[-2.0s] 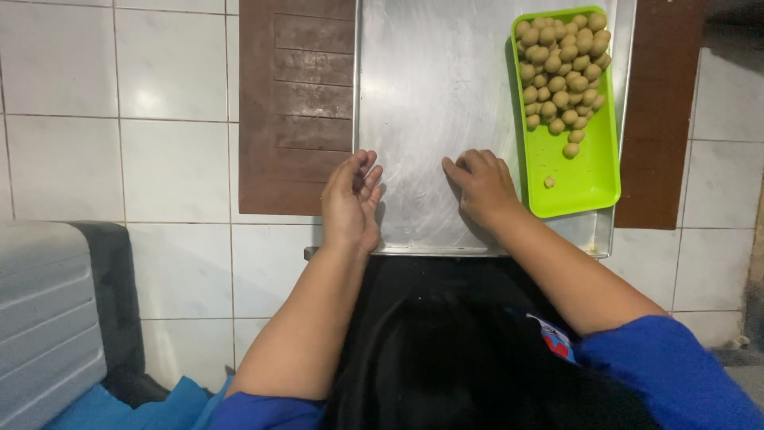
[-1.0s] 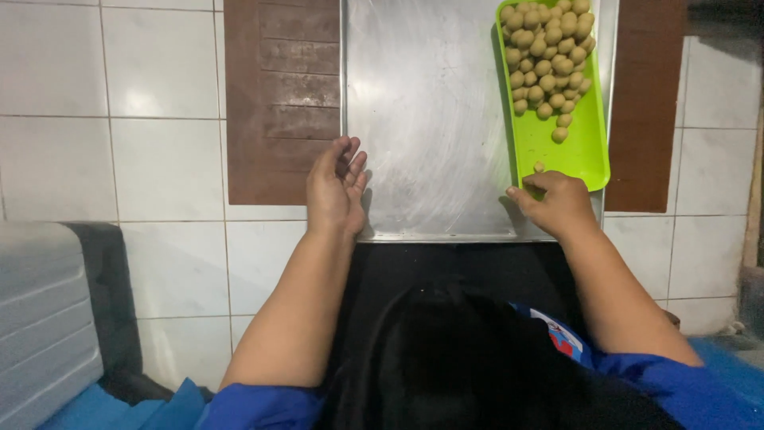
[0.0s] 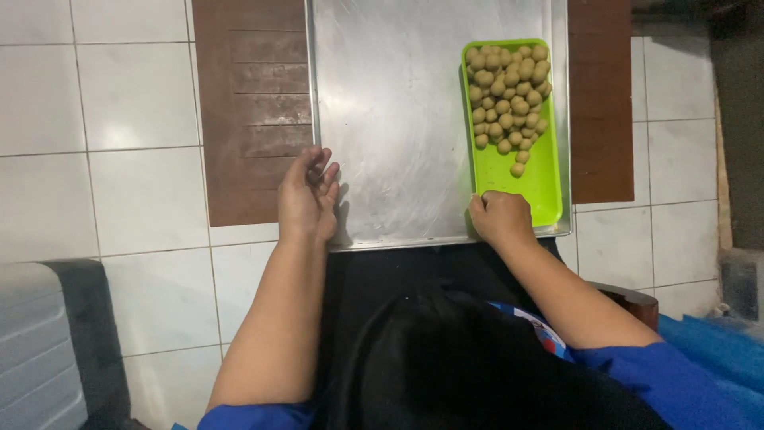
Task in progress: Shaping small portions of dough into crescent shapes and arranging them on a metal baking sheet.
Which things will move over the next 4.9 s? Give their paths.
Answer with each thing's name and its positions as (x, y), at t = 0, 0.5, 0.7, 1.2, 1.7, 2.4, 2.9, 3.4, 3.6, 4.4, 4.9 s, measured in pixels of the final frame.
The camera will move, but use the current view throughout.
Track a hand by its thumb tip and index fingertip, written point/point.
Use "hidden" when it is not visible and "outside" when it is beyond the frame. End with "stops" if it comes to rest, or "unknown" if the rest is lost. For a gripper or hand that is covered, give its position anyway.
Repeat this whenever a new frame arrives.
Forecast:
green plastic tray of dough balls: (511, 134) (527, 139) stops
small tan dough portion: (517, 170) (517, 170) (517, 170) (517, 170) (517, 170) (517, 170) (534, 159) (537, 160) (526, 165) (561, 186) (550, 192)
left hand: (309, 150)/(322, 147) (309, 154)/(322, 150) (307, 152)/(320, 149) (315, 152)/(328, 149) (315, 152)/(328, 150) (317, 154)/(328, 150) (318, 155)/(329, 152) (321, 157)/(334, 153) (325, 157)/(339, 154) (326, 187)/(316, 185) (333, 185)/(314, 179)
right hand: (474, 198)/(485, 215) (477, 182)/(486, 174) (461, 156)/(454, 149) (484, 144)/(485, 139) (459, 163)/(461, 168) (539, 177)/(539, 169) (523, 178)/(540, 173) (531, 174)/(538, 164) (518, 174)/(522, 167) (536, 194)/(538, 179) (535, 203)/(531, 189)

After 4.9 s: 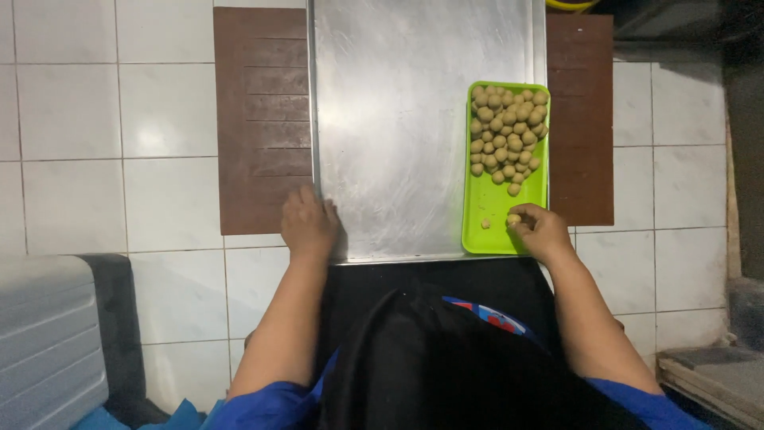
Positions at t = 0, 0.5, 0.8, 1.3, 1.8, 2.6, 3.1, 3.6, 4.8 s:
small tan dough portion: (513, 220) (510, 216) (503, 220) hidden hidden (501, 212) (501, 212) (501, 212) (386, 226)
left hand: (327, 203)/(311, 197) (473, 231)/(452, 228) (475, 235)/(462, 233) (418, 225)/(408, 215) (389, 227)/(381, 217) (388, 229)/(380, 218) (389, 229)/(380, 218) (390, 229)/(380, 217) (345, 184)/(404, 184)
right hand: (516, 225)/(513, 212) (514, 221)/(509, 207) (506, 226)/(502, 212) (483, 217)/(465, 200) (472, 212)/(458, 179) (503, 210)/(506, 203) (500, 209)/(501, 202) (510, 210)/(511, 203) (373, 244)/(372, 199)

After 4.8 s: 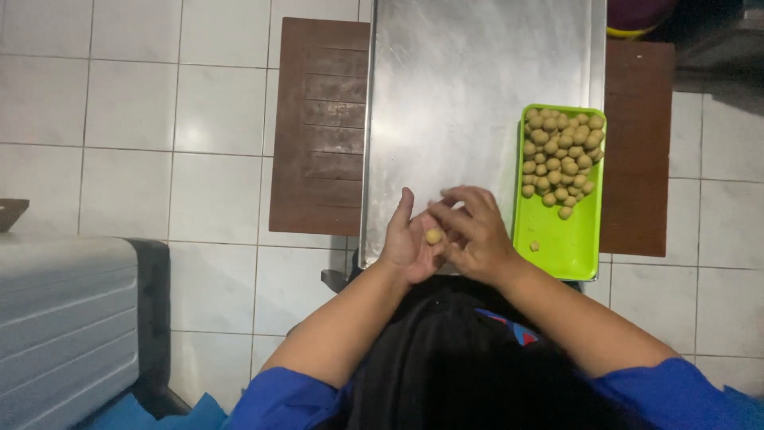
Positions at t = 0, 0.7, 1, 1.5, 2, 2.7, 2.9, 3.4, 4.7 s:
left hand: (403, 191)/(461, 196) (365, 185)/(442, 177) (362, 183)/(444, 173) (375, 268)/(415, 170) (367, 188)/(449, 187) (374, 189)/(453, 183) (387, 196)/(463, 193) (384, 179)/(466, 184) (370, 190)/(448, 193)
right hand: (430, 252)/(430, 208) (398, 234)/(431, 169) (396, 257)/(431, 177) (396, 254)/(432, 180) (391, 281)/(417, 195) (381, 299)/(391, 214) (404, 233)/(447, 154) (381, 299)/(392, 210) (435, 236)/(436, 162)

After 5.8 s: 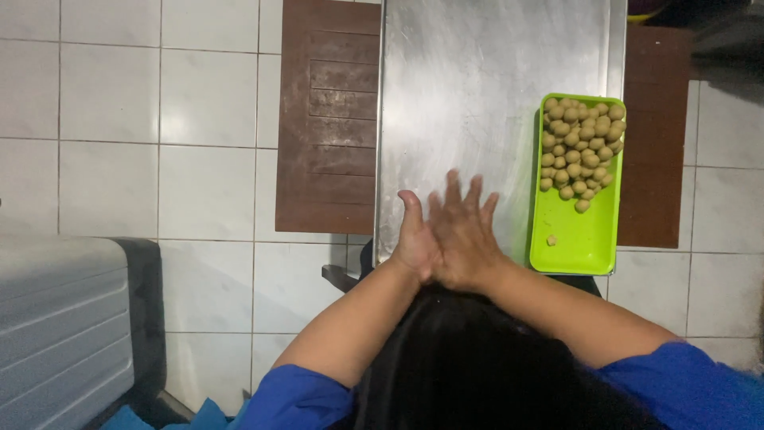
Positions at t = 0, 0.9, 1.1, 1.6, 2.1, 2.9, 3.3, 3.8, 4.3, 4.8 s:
small tan dough portion: hidden hidden hidden hidden hidden (443, 238) (440, 234) (431, 195) (424, 163) (391, 112)
left hand: (397, 180)/(466, 171) (420, 176)/(492, 171) (394, 178)/(470, 176) (405, 194)/(461, 173) (394, 195)/(451, 169) (390, 192)/(464, 177) (394, 191)/(438, 180) (464, 205)/(449, 173) (362, 158)/(368, 153) (377, 161)/(373, 159)
right hand: (416, 275)/(432, 197) (420, 250)/(454, 162) (418, 284)/(428, 202) (434, 222)/(475, 147) (412, 274)/(431, 192) (431, 235)/(467, 157) (437, 242)/(440, 224) (454, 237)/(453, 241) (431, 165)/(430, 155) (396, 116)/(396, 107)

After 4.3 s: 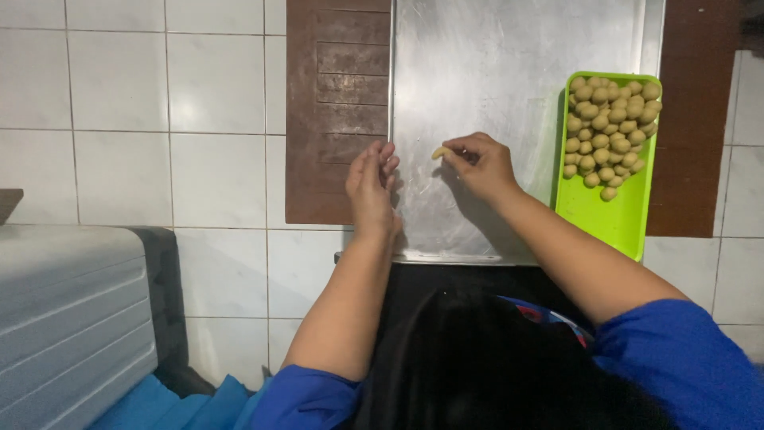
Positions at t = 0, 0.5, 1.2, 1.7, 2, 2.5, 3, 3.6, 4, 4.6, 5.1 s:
small tan dough portion: (439, 153) (404, 99) stops
small tan dough portion: hidden hidden hidden hidden hidden (602, 164) (462, 227) hidden hidden hidden hidden
left hand: (374, 150)/(380, 144) (390, 153)/(386, 149) (402, 156)/(392, 152) (416, 161)/(409, 156) (432, 169)/(426, 165) (448, 188)/(454, 184) (440, 185)/(479, 185) (408, 180)/(480, 171) (404, 190)/(473, 177) (419, 174)/(494, 171) (423, 193)/(495, 186)
right hand: (447, 154)/(446, 144) (410, 103)/(410, 92) (411, 99)/(414, 88) (460, 147)/(461, 133) (595, 166)/(589, 151) (603, 171)/(613, 162) (454, 245)/(459, 207) (419, 309)/(423, 205) (430, 295)/(438, 207) (423, 310)/(429, 221) (445, 229)/(494, 144)

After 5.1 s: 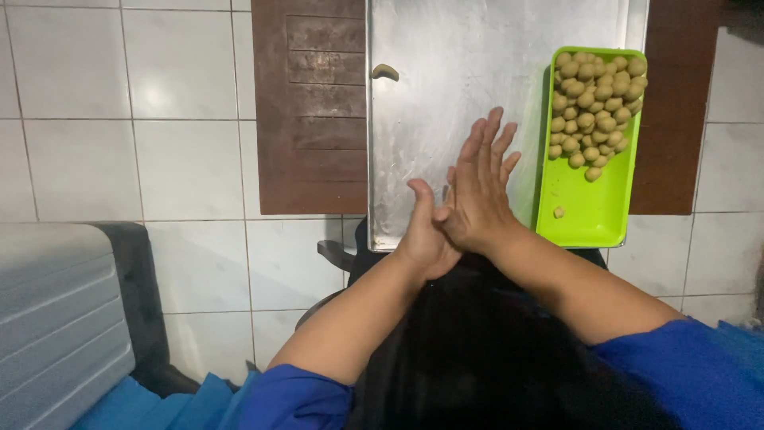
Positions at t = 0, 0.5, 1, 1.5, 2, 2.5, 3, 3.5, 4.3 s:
left hand: (404, 179)/(479, 169) (390, 186)/(457, 173) (413, 180)/(476, 168) (399, 178)/(451, 173) (414, 180)/(471, 171) (408, 189)/(462, 178) (396, 171)/(485, 163) (406, 186)/(458, 175) (389, 177)/(449, 161)
right hand: (429, 216)/(477, 124) (417, 298)/(419, 203) (445, 213)/(470, 139) (420, 301)/(432, 196) (446, 208)/(484, 133) (409, 304)/(429, 195) (442, 232)/(470, 145) (417, 269)/(452, 168) (422, 297)/(435, 188)

